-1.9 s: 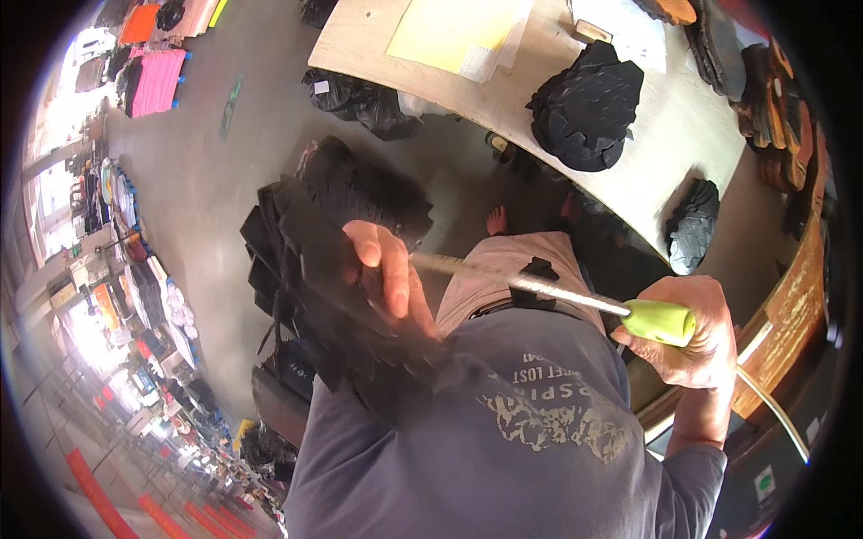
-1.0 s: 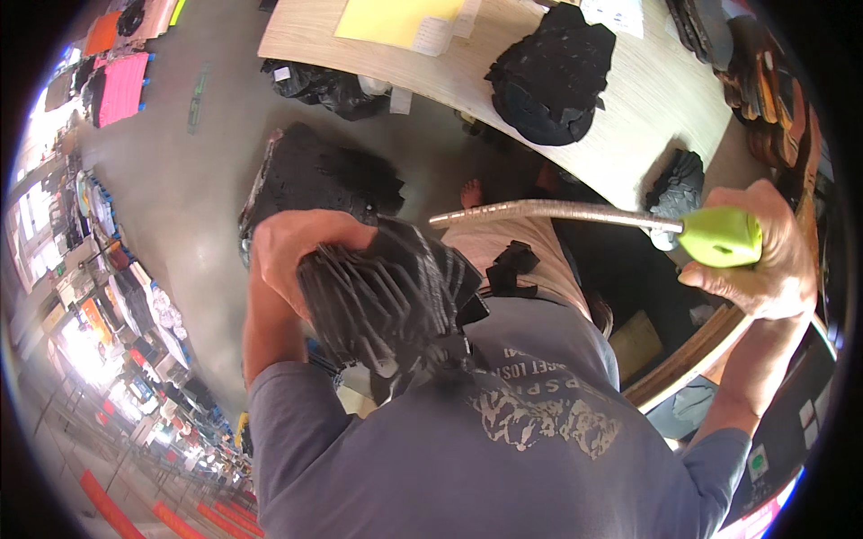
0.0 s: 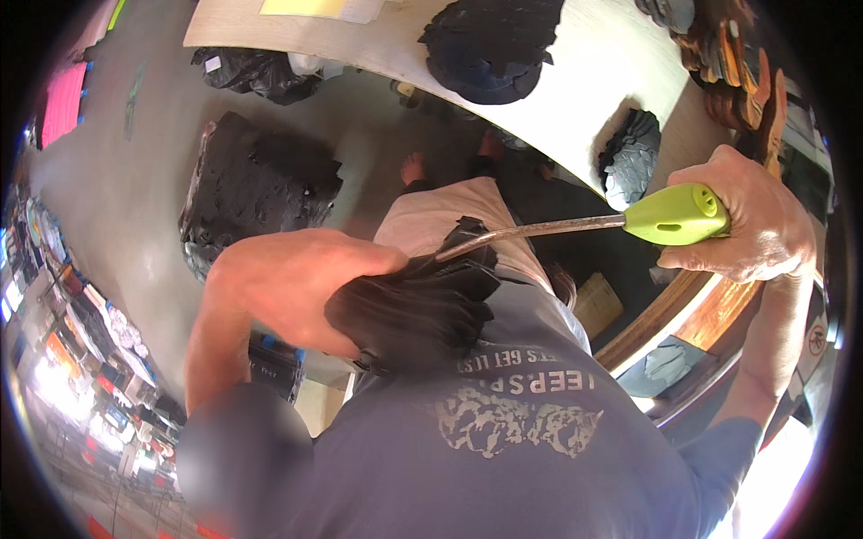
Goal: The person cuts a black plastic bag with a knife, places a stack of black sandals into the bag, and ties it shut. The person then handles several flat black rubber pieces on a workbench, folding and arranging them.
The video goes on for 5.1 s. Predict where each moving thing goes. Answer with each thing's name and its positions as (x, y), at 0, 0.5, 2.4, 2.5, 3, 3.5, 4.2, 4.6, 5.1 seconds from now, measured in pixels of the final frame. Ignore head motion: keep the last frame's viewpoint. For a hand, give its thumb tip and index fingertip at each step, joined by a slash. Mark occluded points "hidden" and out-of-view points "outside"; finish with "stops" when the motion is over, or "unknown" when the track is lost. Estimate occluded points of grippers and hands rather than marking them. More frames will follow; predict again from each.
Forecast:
green air blow gun: (670, 216) (650, 276) (658, 244) stops
stack of black rubber sole pieces: (411, 310) (404, 287) (611, 55) (612, 56) (616, 63) (621, 69) (621, 63) (616, 62) (609, 70)
left hand: (359, 346)/(399, 284) (336, 330)/(385, 254) (607, 87)/(590, 3) (604, 86)/(593, 8) (605, 89)/(595, 25) (591, 102)/(602, 38) (597, 95)/(604, 36) (598, 95)/(605, 23) (609, 96)/(600, 18)
right hand: (670, 280)/(664, 215) (646, 322)/(656, 290) (632, 98)/(632, 41) (631, 101)/(633, 45) (635, 104)/(640, 44) (661, 100)/(649, 54) (644, 87)/(667, 38) (630, 105)/(622, 42) (628, 112)/(635, 56)

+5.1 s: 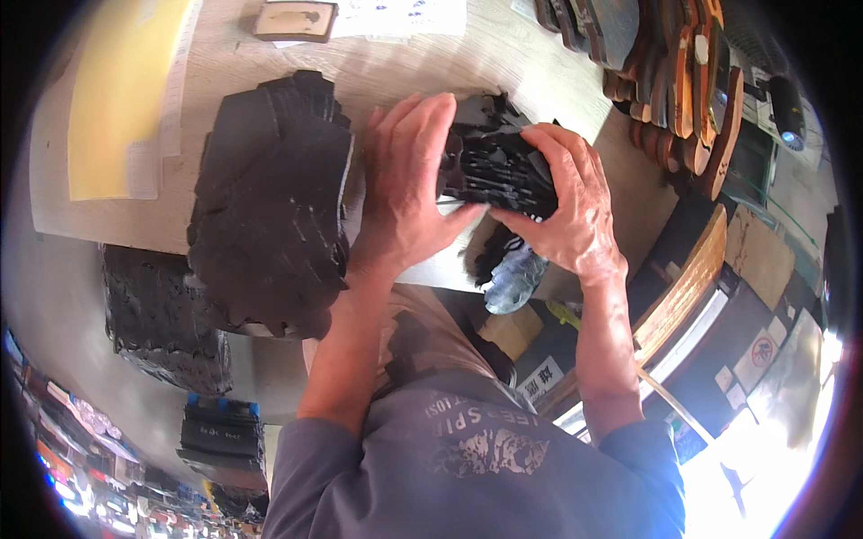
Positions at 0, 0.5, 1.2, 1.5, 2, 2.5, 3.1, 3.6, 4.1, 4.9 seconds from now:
stack of black rubber sole pieces: (483, 164) (524, 154) (518, 425) (507, 447) (492, 451) (482, 430) (453, 326) (471, 310) (422, 257) (411, 206)
left hand: (482, 200)/(464, 93) (486, 217)/(397, 119) (417, 377)/(468, 310) (417, 384)/(464, 319) (412, 409)/(453, 319) (438, 433)/(455, 320) (445, 336)/(419, 247) (449, 306)/(449, 257) (398, 269)/(406, 226) (386, 245)/(416, 209)
right hand: (513, 210)/(527, 130) (531, 227)/(583, 149) (652, 279)/(515, 247) (544, 376)/(476, 315) (502, 422)/(591, 274) (625, 369)/(631, 260) (463, 342)/(505, 225) (478, 331)/(490, 214) (438, 261)/(378, 194) (420, 206)/(446, 160)

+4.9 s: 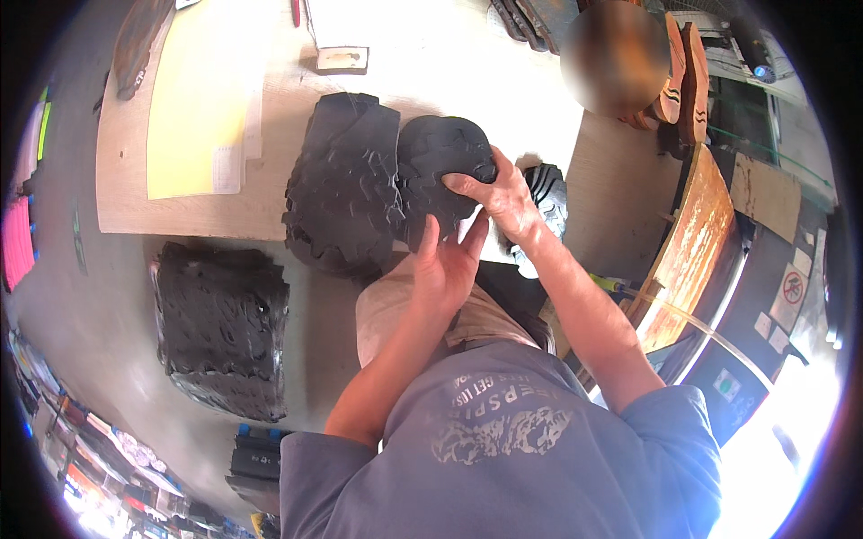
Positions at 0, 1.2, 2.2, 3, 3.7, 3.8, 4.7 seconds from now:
green air blow gun: (607, 284) (607, 284) (607, 284) (574, 288) (545, 290) (525, 314) (434, 429)
stack of black rubber sole pieces: (543, 209) (575, 222) (643, 295) (583, 525) (284, 485) (252, 469) (181, 508)
left hand: (428, 214)/(448, 193) (523, 217)/(479, 198) (540, 237)/(535, 220) (427, 323)/(492, 294) (294, 366)/(322, 313) (257, 360)/(280, 311) (187, 401)/(176, 374)
right hand: (449, 180)/(465, 153) (531, 217)/(542, 207) (559, 252)/(574, 218) (599, 241)/(610, 202) (552, 308)/(572, 291) (538, 330)/(541, 317) (439, 413)/(446, 390)

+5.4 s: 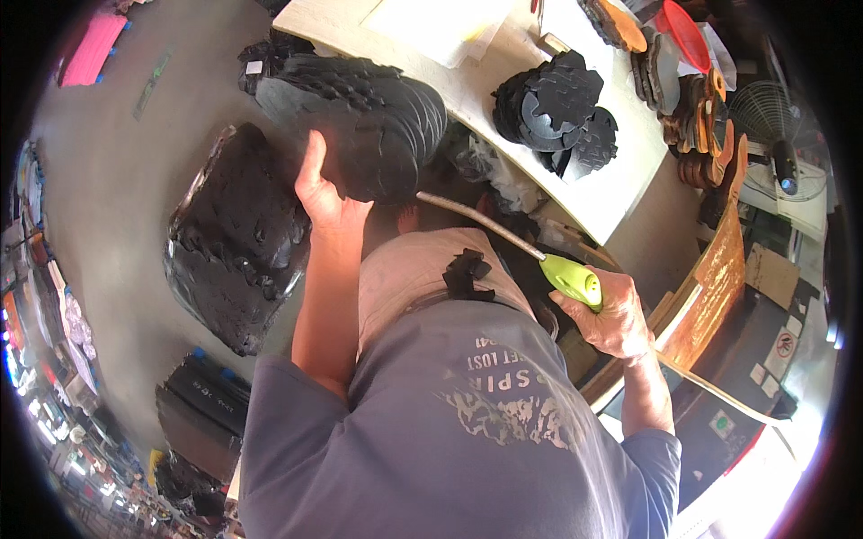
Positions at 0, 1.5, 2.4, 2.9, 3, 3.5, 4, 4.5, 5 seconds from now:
green air blow gun: (569, 279) (608, 247) (624, 257) (593, 255) (588, 260) (618, 258) (608, 266) (622, 245) (628, 241)
stack of black rubber sole pieces: (357, 124) (382, 226) (391, 159) (374, 79) (373, 73) (386, 92) (374, 100) (406, 206) (413, 251)
left hand: (299, 143)/(325, 118) (362, 258)/(367, 198) (358, 181)/(370, 136) (331, 86)/(356, 76) (335, 79)/(359, 65) (321, 107)/(354, 81) (323, 118)/(335, 96) (373, 247)/(397, 194) (383, 277)/(400, 224)
right hand: (556, 302)/(553, 274) (599, 272)/(597, 239) (598, 277)/(599, 262) (568, 276)/(571, 260) (568, 275)/(572, 257) (583, 283)/(587, 255) (588, 285)/(595, 267) (616, 279)/(606, 241) (608, 274)/(608, 241)

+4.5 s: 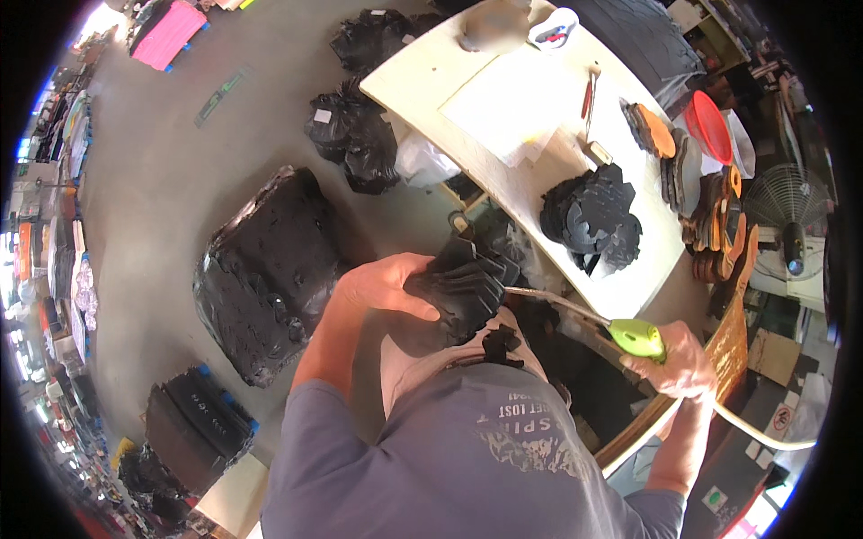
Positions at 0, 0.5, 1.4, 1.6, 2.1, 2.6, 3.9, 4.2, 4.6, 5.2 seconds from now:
green air blow gun: (634, 337) (640, 334) (644, 341) (638, 352) (643, 373) stops
stack of black rubber sole pieces: (462, 287) (461, 324) (452, 252) (453, 240) (508, 254) (620, 307) (626, 246) (616, 246) (620, 237) (647, 224)
left hand: (431, 317)/(454, 276) (431, 344)/(450, 301) (415, 266)/(433, 225) (416, 247)/(431, 212) (468, 261)/(478, 222) (599, 329)/(599, 296) (586, 285)/(591, 294) (543, 212)/(527, 190) (574, 208)/(561, 181) (563, 201)/(565, 179)
right hand: (626, 363)/(621, 332) (620, 359)/(622, 333) (612, 354)/(612, 326) (603, 368)/(605, 346) (583, 369)/(616, 309) (599, 346)/(616, 311) (645, 234)/(647, 225) (628, 240)/(621, 243) (619, 226)/(623, 225) (584, 235)/(603, 225)

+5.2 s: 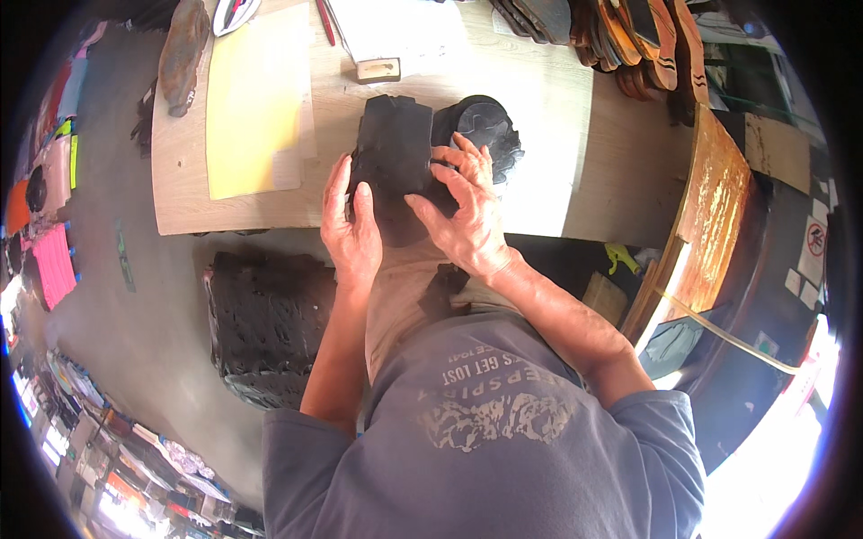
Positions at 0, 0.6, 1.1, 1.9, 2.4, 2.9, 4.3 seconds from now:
thin stack of black rubber sole pieces: (395, 164) (387, 179) (420, 215) (445, 212) (491, 174) (481, 165) hidden
left hand: (363, 187)/(347, 159) (355, 205)/(338, 171) (391, 208)/(387, 168) (396, 201)/(404, 169) (465, 231)/(470, 217) (442, 253)/(430, 215) (503, 147)/(486, 112)
right hand: (415, 204)/(429, 173) (417, 216)/(428, 167) (435, 177)/(436, 126) (482, 237)/(486, 205) (500, 149)/(481, 107) (499, 140)/(532, 102) unknown

